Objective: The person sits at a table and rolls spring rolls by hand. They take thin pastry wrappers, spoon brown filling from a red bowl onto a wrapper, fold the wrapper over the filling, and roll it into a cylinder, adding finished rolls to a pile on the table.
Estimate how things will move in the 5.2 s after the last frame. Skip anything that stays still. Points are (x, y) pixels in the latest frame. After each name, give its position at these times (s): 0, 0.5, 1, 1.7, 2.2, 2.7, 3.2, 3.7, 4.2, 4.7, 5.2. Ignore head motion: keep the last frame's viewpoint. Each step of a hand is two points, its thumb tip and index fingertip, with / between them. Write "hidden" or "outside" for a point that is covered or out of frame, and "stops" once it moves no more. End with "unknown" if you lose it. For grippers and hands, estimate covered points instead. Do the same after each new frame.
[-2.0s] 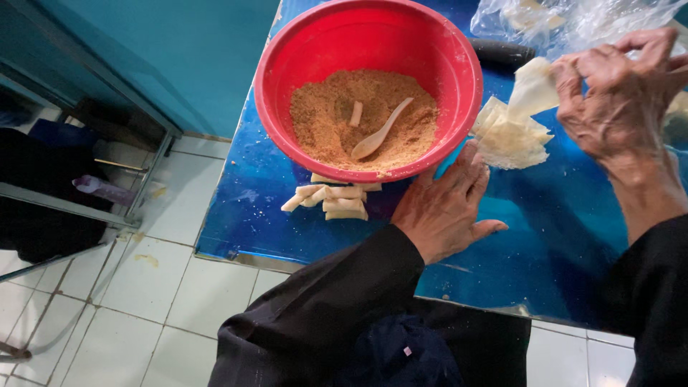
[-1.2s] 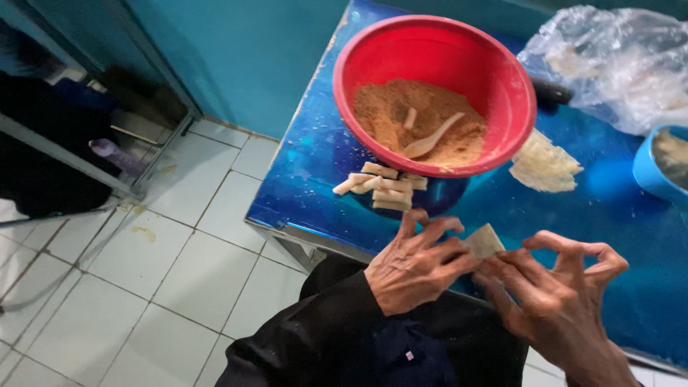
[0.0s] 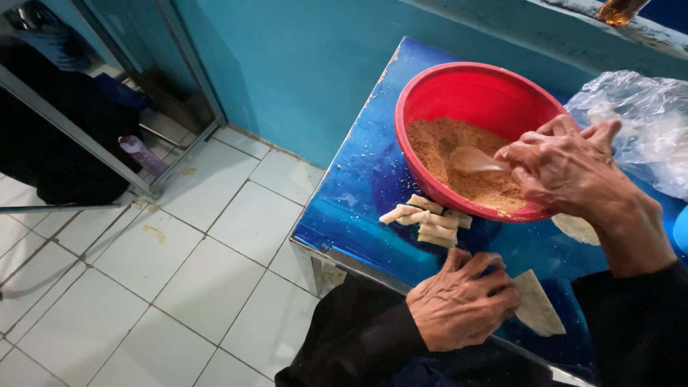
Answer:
translucent plastic spoon: (482, 162) (487, 186) (476, 184) hidden hidden (487, 184) (502, 177) (570, 281) (540, 315) (549, 329) (541, 194)
left hand: (498, 325)/(510, 307) (502, 318)/(506, 309) (502, 320)/(504, 301) (497, 326)/(513, 303) (500, 325)/(514, 304) (503, 327)/(511, 309) (500, 321)/(508, 304) (494, 326)/(509, 314) (494, 318)/(505, 298) (492, 325)/(501, 295) (493, 326)/(499, 303)
right hand: (518, 169)/(502, 161) (519, 176)/(515, 175) (460, 157)/(471, 160) (434, 206)/(435, 194) (469, 192)/(471, 179) (501, 188)/(507, 179) (540, 167)/(533, 170) (616, 287)/(605, 276) (579, 336)/(582, 327) (592, 365)/(589, 342) (595, 241)/(591, 223)

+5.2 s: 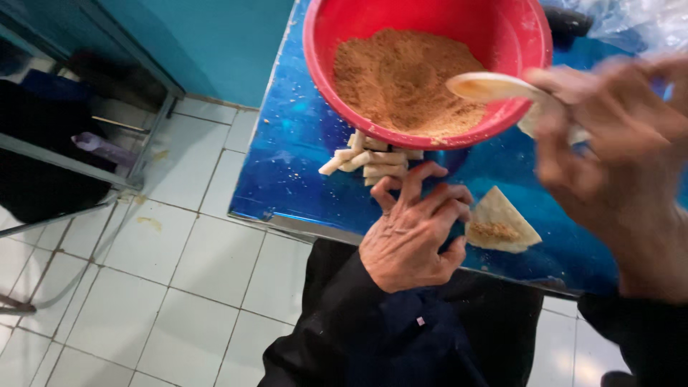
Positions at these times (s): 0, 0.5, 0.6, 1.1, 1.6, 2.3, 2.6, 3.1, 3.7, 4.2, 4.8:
translucent plastic spoon: (497, 88) (453, 89) (476, 88) (529, 212) (522, 228) (437, 101) stops
thin pastry wrapper: (500, 224) (498, 220) (499, 221) (501, 227) (502, 226) (497, 225) (495, 224) (499, 224) (493, 220) (493, 216) (490, 211)
left hand: (458, 246)/(460, 222) (452, 240)/(470, 215) (456, 238)/(470, 222) (461, 237)/(473, 226) (464, 238)/(477, 225) (465, 237)/(470, 210) (467, 230)/(478, 213) (483, 237)/(493, 219) (472, 251)/(484, 236) (485, 247)/(490, 222) (481, 236)/(489, 215)
right hand: (559, 130)/(554, 110) (486, 79)/(486, 77) (522, 83)/(518, 78) (576, 221)/(569, 210) (577, 254)/(568, 243) (531, 230)/(542, 225) (528, 241)/(542, 240) (519, 245)/(529, 232) (504, 255)/(503, 232) (507, 241)/(499, 227) (509, 238)/(508, 220)

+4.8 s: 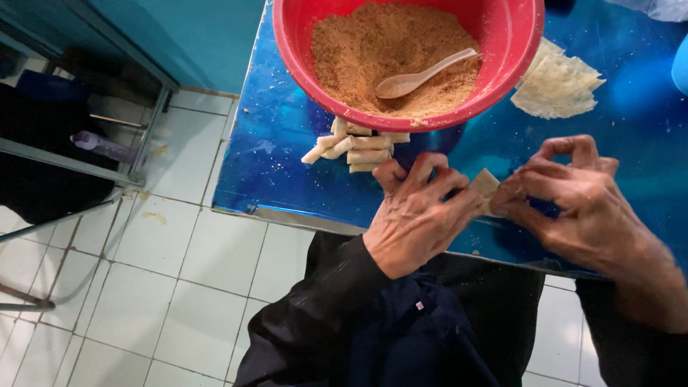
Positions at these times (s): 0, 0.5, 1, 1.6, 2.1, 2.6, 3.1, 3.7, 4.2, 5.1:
thin pastry wrapper: (485, 190) (487, 187) (485, 183) (492, 185) (479, 181) (498, 161) (484, 176) (367, 168) (338, 146) (293, 111)
thin pastry wrapper: hidden hidden hidden hidden hidden hidden hidden hidden (544, 69) (569, 90)
left hand: (474, 217)/(482, 195) (469, 210)/(482, 195) (475, 210)/(485, 193) (467, 205)/(481, 189) (455, 205)/(474, 152) (442, 197)/(483, 144) (467, 194)/(476, 167) (371, 182)/(363, 177) (319, 148)/(300, 120) (487, 179)/(514, 109)
right hand: (506, 217)/(504, 199) (499, 210)/(495, 194) (497, 206)/(499, 194) (508, 201)/(505, 191) (490, 216)/(502, 176) (495, 182)/(507, 141) (492, 189)/(495, 166) (560, 137)/(573, 134) (558, 99)/(567, 94) (572, 89)/(576, 81)

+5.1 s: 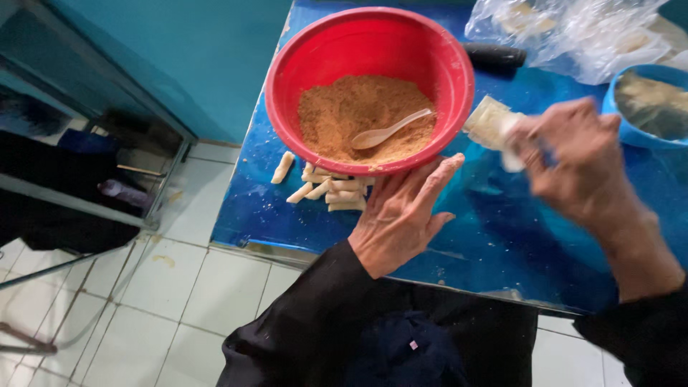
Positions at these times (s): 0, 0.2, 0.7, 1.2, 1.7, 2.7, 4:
translucent plastic spoon: (388, 132) (388, 132) (388, 132) (385, 132) (391, 111) (397, 96) (502, 221)
thin pastry wrapper: (512, 145) (453, 205) (463, 222) (465, 220) (467, 218) (462, 222) (453, 228)
left hand: (449, 220)/(458, 161) (429, 242)/(441, 201) (442, 270)/(446, 241) (448, 268)/(449, 234) (452, 267)/(451, 230) (442, 258)/(440, 231) (428, 258)/(423, 223)
right hand: (514, 144)/(516, 138) (472, 233)/(461, 222) (477, 146)/(476, 137) (413, 141)/(417, 126) (417, 114)/(423, 106) (429, 82)/(429, 79) (528, 224)/(528, 211)

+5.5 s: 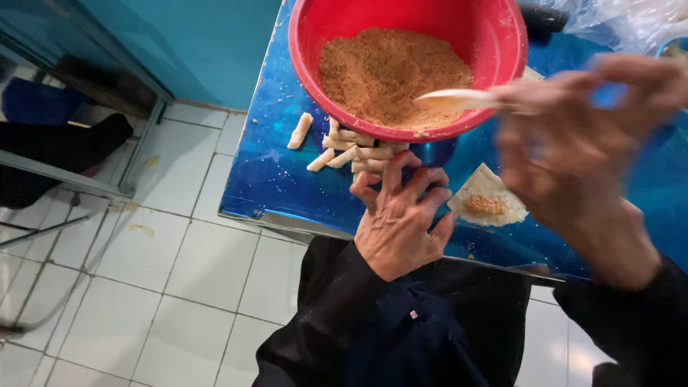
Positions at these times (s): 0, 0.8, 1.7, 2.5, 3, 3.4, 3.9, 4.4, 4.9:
translucent plastic spoon: (464, 99) (412, 92) stops
thin pastry wrapper: (486, 199) (487, 201) (486, 197) (486, 186) (486, 185) (490, 181) (484, 179) stops
left hand: (450, 219)/(443, 200) (455, 215)/(456, 209) (465, 218)/(468, 211) (474, 207)/(471, 200) (471, 206)/(474, 193) (479, 203)/(482, 190) (471, 199)/(478, 184) (472, 192)/(479, 183) (466, 191)/(482, 169)
right hand: (509, 118)/(512, 93) (518, 215)/(533, 215) (500, 227)/(497, 204) (502, 211)/(494, 202) (494, 211)/(495, 193) (498, 206)/(494, 191) (492, 206)/(498, 190) (493, 207)/(505, 190) (501, 199)/(495, 180)

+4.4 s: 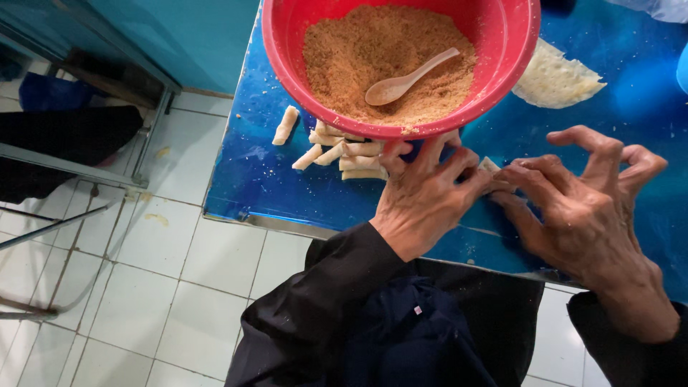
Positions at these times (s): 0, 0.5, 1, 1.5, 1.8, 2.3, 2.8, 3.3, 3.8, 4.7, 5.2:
thin pastry wrapper: (489, 170) (489, 166) (486, 146) (427, 214) (404, 234) (296, 126) (303, 132) (293, 137) stops
loosely wrapped spring roll: (391, 136) (391, 136) (391, 136) (391, 136) (391, 136) (391, 136) (391, 136) (431, 154) (482, 199) (483, 194) (483, 190)
left hand: (474, 186)/(483, 176) (468, 185)/(485, 160) (381, 193)/(366, 171) (412, 247)/(425, 224) (390, 248)/(389, 232) (289, 137)/(279, 127) (297, 146)/(288, 133) (316, 159)/(303, 137) (467, 214)/(467, 198) (464, 207)/(465, 199) (467, 212)/(478, 193)
right hand: (500, 200)/(514, 182) (508, 193)/(501, 173) (492, 175)/(498, 124) (452, 231)/(452, 210) (441, 218)/(430, 199) (440, 153)/(430, 124) (417, 162)/(423, 134) (449, 169)/(451, 150) (492, 215)/(498, 196) (492, 212)/(499, 195) (496, 215)/(491, 195)

